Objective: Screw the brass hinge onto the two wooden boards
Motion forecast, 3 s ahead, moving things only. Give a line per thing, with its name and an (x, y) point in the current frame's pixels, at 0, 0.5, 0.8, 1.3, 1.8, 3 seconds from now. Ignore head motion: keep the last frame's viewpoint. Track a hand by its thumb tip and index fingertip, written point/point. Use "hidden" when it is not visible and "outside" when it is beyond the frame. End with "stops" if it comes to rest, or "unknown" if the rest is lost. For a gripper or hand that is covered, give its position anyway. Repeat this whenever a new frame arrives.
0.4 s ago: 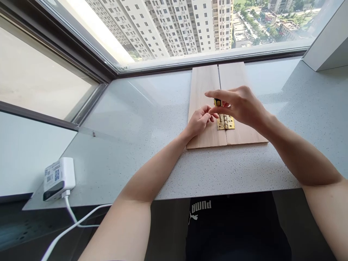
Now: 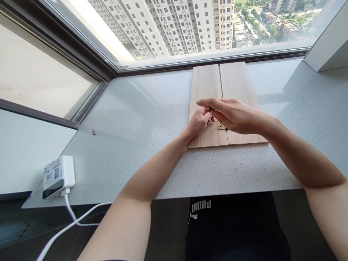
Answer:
yellow and black screwdriver: (213, 112) (222, 105) (217, 107) (218, 106) (217, 109) (212, 111)
right hand: (211, 112)/(197, 107) (209, 105)/(215, 105) (217, 108)/(205, 104) (216, 107)/(204, 100) (218, 109)/(201, 99) (210, 113)/(198, 108)

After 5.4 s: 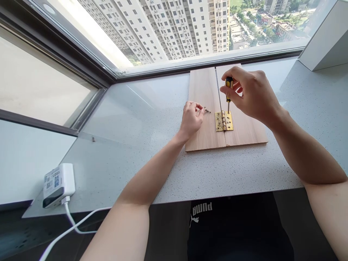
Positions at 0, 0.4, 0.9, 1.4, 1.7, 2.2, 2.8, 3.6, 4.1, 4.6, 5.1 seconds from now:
yellow and black screwdriver: (229, 92) (229, 91) (228, 92) (224, 99) (219, 109) (220, 109) (219, 109) (223, 109) stops
small metal screw: (202, 109) (219, 115) (218, 126) (219, 128) stops
left hand: (203, 110)/(202, 111) (217, 116)/(218, 116) (219, 126)/(217, 125) (220, 128)/(217, 126) (219, 129)/(216, 123) (220, 128)/(216, 125) (220, 129)/(217, 126) (219, 130)/(218, 126) (213, 128)/(218, 124) (213, 127)/(217, 123) (212, 126)/(217, 121)
right hand: (220, 88)/(217, 84) (218, 87)/(218, 84) (220, 87)/(218, 85) (218, 93)/(215, 92) (214, 104)/(209, 102) (215, 105)/(206, 99) (217, 103)/(208, 102) (221, 102)/(218, 106) (221, 101)/(217, 102) (218, 106)/(220, 108) (218, 105)/(219, 105)

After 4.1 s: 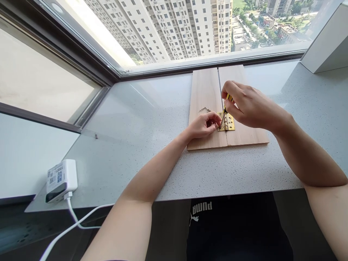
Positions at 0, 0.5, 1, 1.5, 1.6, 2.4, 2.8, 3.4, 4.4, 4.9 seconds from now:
left hand: (215, 128)/(220, 124) (215, 127)/(219, 123) (214, 126)/(218, 121) (214, 126)/(218, 121) (214, 126)/(218, 122) (214, 126)/(217, 122) (215, 127)/(218, 122) (214, 127)/(218, 123) (212, 120)/(212, 117) (212, 120)/(214, 117)
right hand: (223, 101)/(219, 102) (220, 106)/(222, 108) (221, 105)/(221, 105) (218, 104)/(218, 103) (220, 103)/(219, 103) (221, 106)/(212, 101) (222, 104)/(214, 105) (220, 104)/(211, 101) (220, 105)/(213, 104) (221, 105)/(210, 101)

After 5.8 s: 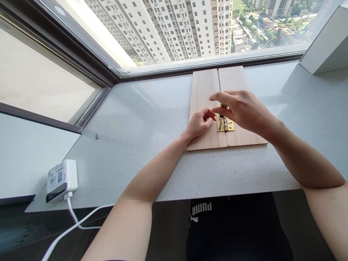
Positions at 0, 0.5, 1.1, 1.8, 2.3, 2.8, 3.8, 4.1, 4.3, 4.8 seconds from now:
right hand: (214, 107)/(211, 106) (217, 109)/(209, 96) (214, 110)/(208, 105) (215, 107)/(214, 105) (214, 110)/(207, 100) (217, 111)/(198, 94) (221, 107)/(208, 98) (217, 109)/(206, 96) (218, 105)/(216, 103) (217, 110)/(215, 104)

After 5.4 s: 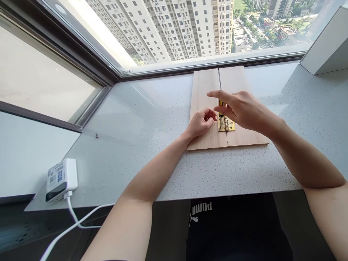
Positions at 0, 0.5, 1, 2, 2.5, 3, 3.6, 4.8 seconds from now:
yellow and black screwdriver: (222, 110) (223, 110) (223, 110) (223, 111) (226, 110) (246, 97) (244, 95) (251, 85)
small metal screw: hidden hidden hidden hidden hidden (203, 109) (203, 109) (226, 108)
left hand: (213, 121)/(216, 118) (213, 121)/(215, 118) (213, 121)/(215, 118) (213, 120)/(215, 118) (210, 118)/(212, 115) (202, 114)/(205, 108) (201, 111)/(201, 113) (225, 108)/(227, 109)

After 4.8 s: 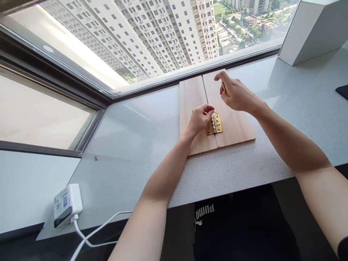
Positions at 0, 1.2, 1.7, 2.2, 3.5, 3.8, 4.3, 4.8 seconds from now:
yellow and black screwdriver: (225, 88) (266, 118) (266, 118) (266, 118) (266, 118) hidden hidden hidden
left hand: (213, 111)/(215, 112) (215, 115)/(220, 116) stops
right hand: (224, 92)/(213, 82) (229, 113)/(234, 104) (230, 112)/(234, 104) (230, 112)/(235, 105) (228, 110)/(233, 105) (229, 127)/(232, 105) (239, 150)/(235, 115) (238, 148)/(235, 115)

